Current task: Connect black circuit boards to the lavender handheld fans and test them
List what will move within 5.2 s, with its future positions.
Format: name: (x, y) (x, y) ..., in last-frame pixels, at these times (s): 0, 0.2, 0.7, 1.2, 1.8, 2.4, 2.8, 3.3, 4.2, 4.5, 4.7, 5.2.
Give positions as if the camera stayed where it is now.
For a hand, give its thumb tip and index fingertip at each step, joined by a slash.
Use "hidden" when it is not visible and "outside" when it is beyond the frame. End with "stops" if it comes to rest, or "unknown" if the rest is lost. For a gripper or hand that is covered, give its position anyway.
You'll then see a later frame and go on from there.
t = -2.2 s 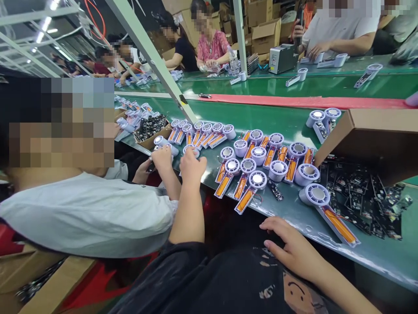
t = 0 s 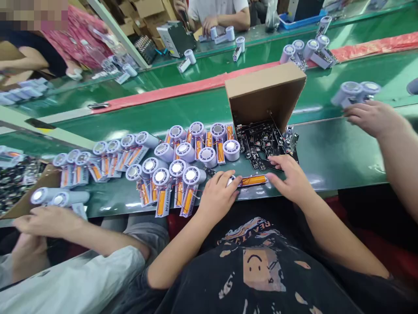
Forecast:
lavender handheld fan: (242, 181) (241, 182) (234, 179) (234, 177) (236, 178) (233, 186) (236, 189) (236, 189) (237, 189) (236, 189) (234, 187) (237, 186)
black circuit board: hidden (265, 166) (240, 209) (222, 205) (242, 195) (218, 196) (217, 195) (216, 210) (202, 218) (207, 212) (213, 214) (216, 210)
left hand: (234, 189)/(240, 177) (232, 190)/(239, 179) (234, 217)/(243, 201) (229, 201)/(237, 199) (238, 193)/(242, 190) (228, 194)/(228, 201) (225, 197)/(227, 199) (203, 216)/(205, 215) (197, 220)/(205, 213) (209, 214)/(215, 209) (215, 215)/(221, 211) (218, 212)/(223, 209)
right hand: (265, 173)/(264, 159) (259, 168)/(264, 167) (257, 206)/(252, 211) (251, 174)/(250, 180) (250, 193)/(247, 198) (228, 212)/(219, 201) (233, 196)/(225, 196) (233, 192)/(229, 193) (234, 196)/(228, 199) (236, 197)/(229, 199) (236, 196)/(229, 197) (238, 194)/(234, 196)

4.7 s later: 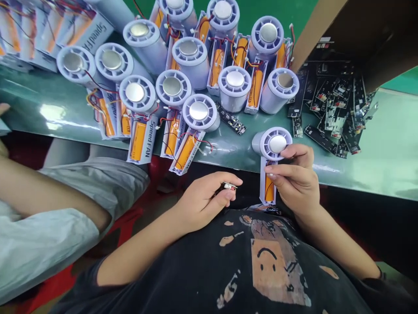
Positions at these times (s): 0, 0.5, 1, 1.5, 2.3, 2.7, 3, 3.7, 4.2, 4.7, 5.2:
black circuit board: (229, 187) (233, 182) (232, 180) (237, 172) (247, 168) (248, 168) (249, 168) (244, 175) (250, 168) (242, 170) (244, 171)
left hand: (232, 190)/(241, 186) (236, 185)/(244, 183) (235, 183)/(243, 181) (234, 177)/(247, 161) (237, 171)/(253, 160) (238, 171)/(253, 161) (238, 172)/(253, 163) (254, 179)/(257, 167) (254, 173)/(252, 166) (252, 168)/(250, 158) (252, 169)/(249, 159)
right hand: (269, 172)/(264, 173) (272, 170)/(265, 171) (273, 171)/(266, 173) (256, 170)/(249, 170) (255, 166)/(257, 178) (257, 166)/(260, 179) (258, 165)/(260, 178) (261, 168)/(257, 166) (261, 169)/(258, 167) (287, 171)/(292, 155) (279, 190)/(274, 193)

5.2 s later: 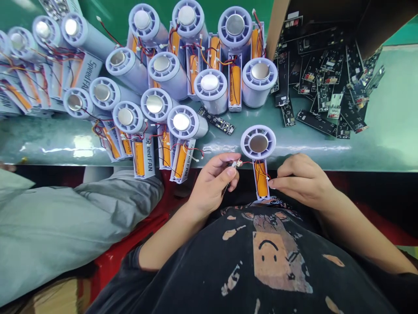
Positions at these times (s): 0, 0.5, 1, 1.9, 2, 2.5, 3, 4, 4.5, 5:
black circuit board: (233, 171) (239, 173) (239, 168) (243, 167) (244, 166) (247, 166) (239, 171) (237, 169) (234, 169) (243, 165)
left hand: (238, 168)/(238, 157) (237, 173)/(250, 168) (245, 174)/(244, 182) (243, 174)/(247, 165) (243, 175)/(248, 165) (247, 172)/(252, 164) (247, 179)/(253, 175) (247, 177)/(247, 178) (246, 174)/(244, 173) (242, 176)/(244, 160)
right hand: (275, 184)/(269, 188) (258, 177)/(254, 182) (252, 179)/(248, 175) (255, 165)/(253, 168) (256, 164)/(254, 168) (259, 160)/(260, 152) (261, 177)/(258, 180) (253, 175)/(250, 179) (254, 175)/(248, 175) (258, 166)/(254, 168)

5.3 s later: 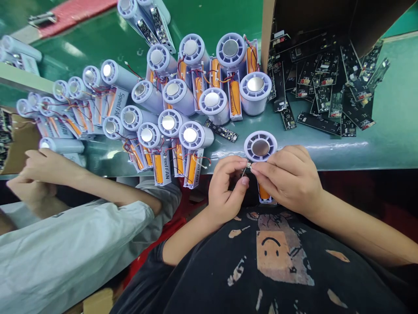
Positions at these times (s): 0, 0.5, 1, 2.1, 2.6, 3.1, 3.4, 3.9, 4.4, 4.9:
black circuit board: (246, 169) (247, 169) (248, 169) (261, 182) (264, 189) (269, 186) (269, 184) (262, 193) (266, 193) (265, 184)
left hand: (246, 178)/(247, 165) (246, 179)/(250, 167) (247, 178)/(250, 166) (262, 233)/(256, 170) (256, 181)/(271, 155) (257, 169)/(263, 164) (255, 174)/(257, 164) (248, 172)/(250, 167) (251, 173)/(251, 178) (246, 175)/(250, 168)
right hand: (256, 168)/(255, 172) (257, 168)/(255, 171) (258, 169)/(254, 172) (249, 189)/(259, 196) (255, 187)/(254, 199) (258, 195)/(258, 191) (263, 180)/(261, 190) (255, 190)/(254, 200) (258, 189)/(259, 201) (258, 178)/(258, 190)

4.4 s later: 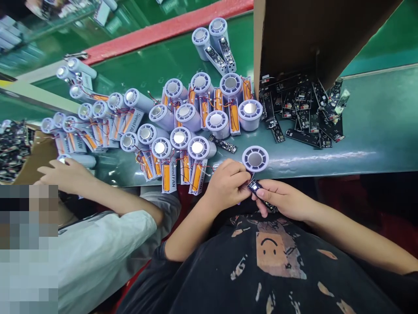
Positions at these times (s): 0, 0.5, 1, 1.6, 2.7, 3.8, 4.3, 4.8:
lavender handheld fan: (254, 166) (252, 164) (254, 159) (252, 159) (262, 169) (265, 166) stops
black circuit board: (261, 195) (260, 187) (262, 182) (263, 175) (270, 172) (279, 170) stops
left hand: (248, 178)/(248, 183) (244, 181)/(247, 174) (246, 167)/(248, 168) (244, 168)/(248, 165) (248, 160)/(266, 145) (261, 169)/(264, 163) (267, 168)/(270, 163) (267, 168)/(269, 163)
right hand: (254, 190)/(255, 203) (254, 182)/(255, 194) (254, 179)/(256, 190) (256, 174)/(258, 183) (275, 178)/(267, 169) (290, 175)/(285, 166) (287, 176)/(287, 168) (303, 182)/(298, 178)

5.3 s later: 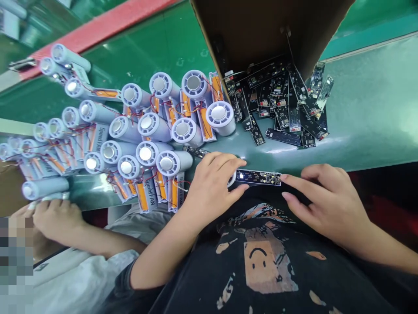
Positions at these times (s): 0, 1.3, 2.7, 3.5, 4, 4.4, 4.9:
lavender handheld fan: (244, 177) (236, 175) outside stops
black circuit board: (259, 178) (252, 178) outside outside outside outside hidden
lavender handheld fan: (220, 114) (220, 114) (215, 141) (242, 169) (236, 166) stops
black circuit board: (283, 137) (283, 137) (286, 138) (294, 217) (226, 192) (221, 181) (214, 178)
left hand: (244, 180)/(244, 164) (237, 178)/(241, 171) (221, 156)/(210, 129) (231, 203)/(240, 186) (236, 195)/(235, 182) (233, 181)/(231, 170) (224, 175)/(226, 173)
right hand: (284, 191)/(279, 179) (255, 181)/(253, 168) (287, 144)/(289, 135) (283, 197)/(277, 199) (255, 173)/(250, 169) (235, 176)/(234, 177) (239, 174)/(234, 171)

